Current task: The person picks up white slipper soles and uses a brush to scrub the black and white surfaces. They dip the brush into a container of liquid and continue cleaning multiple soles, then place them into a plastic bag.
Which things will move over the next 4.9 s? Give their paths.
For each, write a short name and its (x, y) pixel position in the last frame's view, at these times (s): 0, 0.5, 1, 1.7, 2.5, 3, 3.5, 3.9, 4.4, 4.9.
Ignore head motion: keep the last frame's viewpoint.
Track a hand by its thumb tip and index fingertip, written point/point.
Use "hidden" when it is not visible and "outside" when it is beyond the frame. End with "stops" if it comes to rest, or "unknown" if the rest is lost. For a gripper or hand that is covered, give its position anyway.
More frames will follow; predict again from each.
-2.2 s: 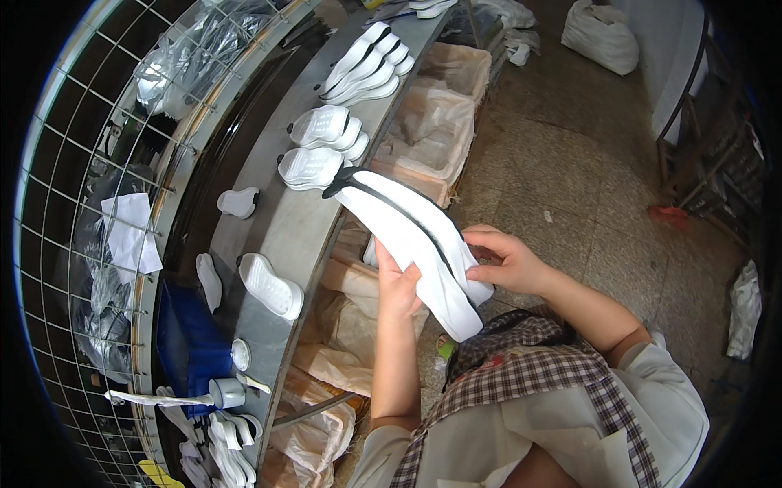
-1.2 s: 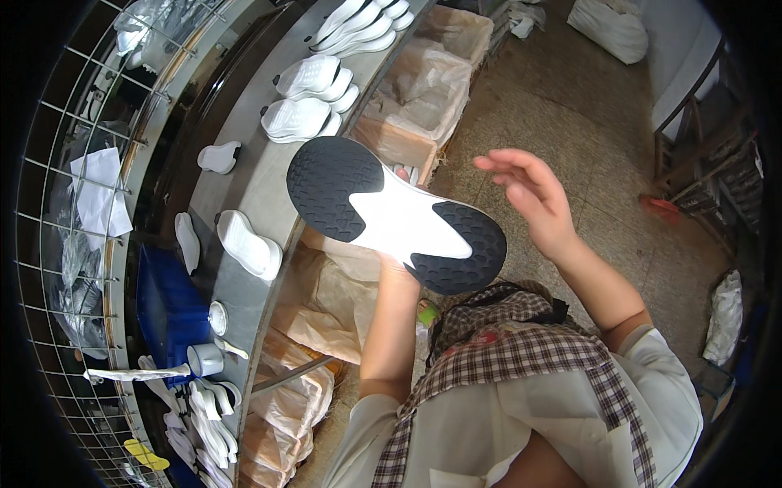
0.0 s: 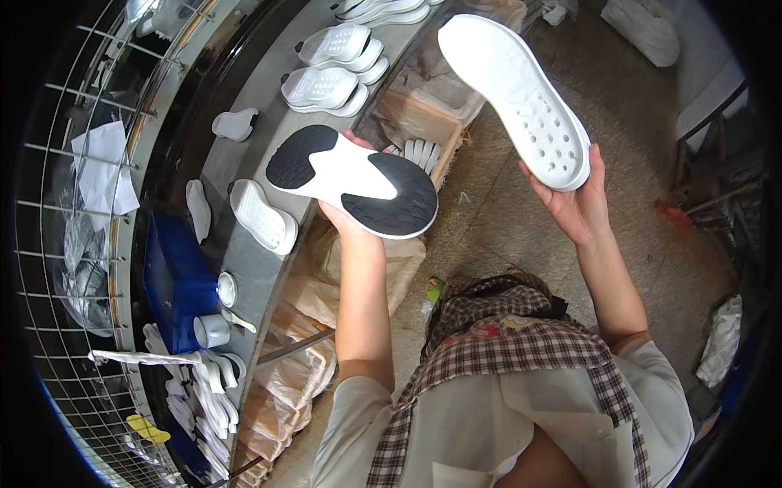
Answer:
white sole with black tread: (518, 100) (447, 63) (336, 24) (327, 35) stops
white sole with black tread: (351, 181) (308, 150) (317, 76) stops
white sole with black tread: (235, 124) (235, 124) (235, 124) (235, 123) (192, 213) (233, 221) (376, 370) (384, 369) (356, 380) (320, 406)
white sole with black tread: (198, 210) (198, 210) (198, 210) (198, 210) (206, 207) (264, 201) (424, 341) (415, 357) (387, 366) (352, 381)
left hand: (318, 162)/(339, 134) (285, 139)/(307, 124) (305, 85)/(295, 86) (244, 124)/(246, 138) (201, 233)/(205, 233) (248, 285)/(254, 260) (355, 331)/(371, 305) (375, 343)/(395, 336) (346, 355)/(362, 352) (315, 362)/(325, 337)
right hand: (596, 146)/(549, 131) (531, 86)/(485, 86) outside/(349, 11) (427, 207)/(426, 203) (395, 282)/(392, 276) (341, 272)/(345, 227) (453, 338)/(395, 314) (439, 329)/(390, 334) (412, 335)/(368, 340) (369, 412)/(342, 369)

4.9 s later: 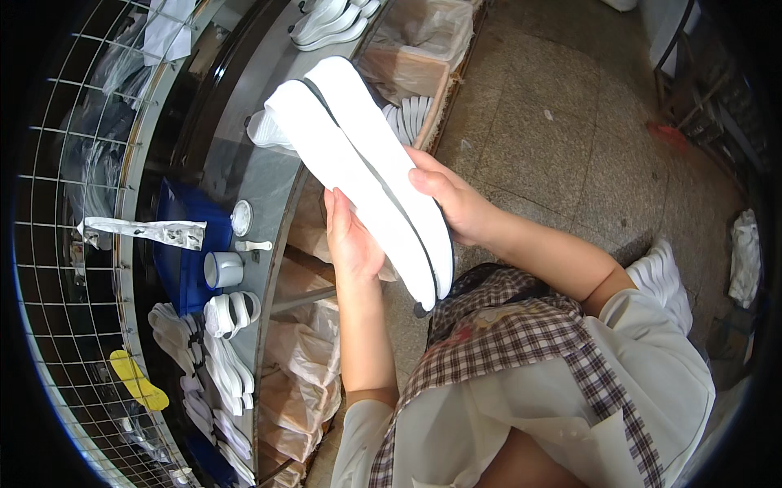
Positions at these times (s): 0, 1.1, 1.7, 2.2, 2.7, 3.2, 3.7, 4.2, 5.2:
white sole with black tread: (349, 193) (333, 193) (350, 198) (349, 223) (343, 221) (338, 229) (314, 258) (285, 270) (227, 268)
white sole with black tread: (386, 168) (374, 163) (386, 146) (395, 186) (381, 182) (375, 183) (352, 204) (326, 240) (285, 108)
left hand: (341, 191)/(351, 166) (353, 188)/(347, 166) (370, 206)/(353, 183) (367, 190)/(389, 170) (354, 202)/(361, 179) (352, 212)/(351, 183) (354, 205)/(378, 186) (309, 230)/(316, 185) (250, 258)/(251, 224)
right hand: (411, 172)/(374, 153) (404, 197)/(380, 159) (430, 224)/(401, 172) (432, 180)/(398, 164) (421, 180)/(390, 168) (420, 195)/(392, 177) (406, 230)/(371, 217) (414, 301)/(390, 232) (299, 84)/(293, 102)

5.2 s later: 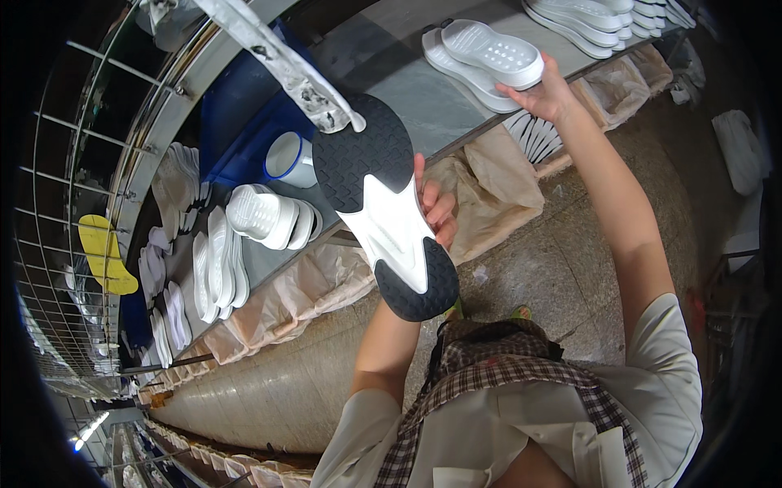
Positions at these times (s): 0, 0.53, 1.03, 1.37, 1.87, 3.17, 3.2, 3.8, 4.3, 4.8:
white sole with black tread: (384, 210) (407, 191) (576, 57) (521, 48) hidden hidden hidden hidden hidden hidden
stack of white soles: (178, 185) (178, 185) (178, 185) (178, 185) (178, 185) (200, 180) (205, 178) (198, 170) (166, 247) (219, 347)
left hand: (387, 195)/(422, 159) (408, 176)/(436, 152) (483, 220)/(475, 191) (417, 300)/(416, 285) (395, 313)/(405, 292) (196, 185)/(206, 180) (198, 181)/(208, 176) (199, 178)/(207, 173) (162, 274)/(176, 265) (213, 384)/(229, 367)
right hand: (538, 52)/(511, 58) (540, 103)/(538, 93) (593, 91)/(598, 76) (542, 53)/(545, 48) (519, 308)/(530, 294) (393, 409)/(389, 412) (384, 406)/(382, 407) (368, 415)/(367, 415) (293, 358)/(301, 343) (235, 393)/(250, 354)

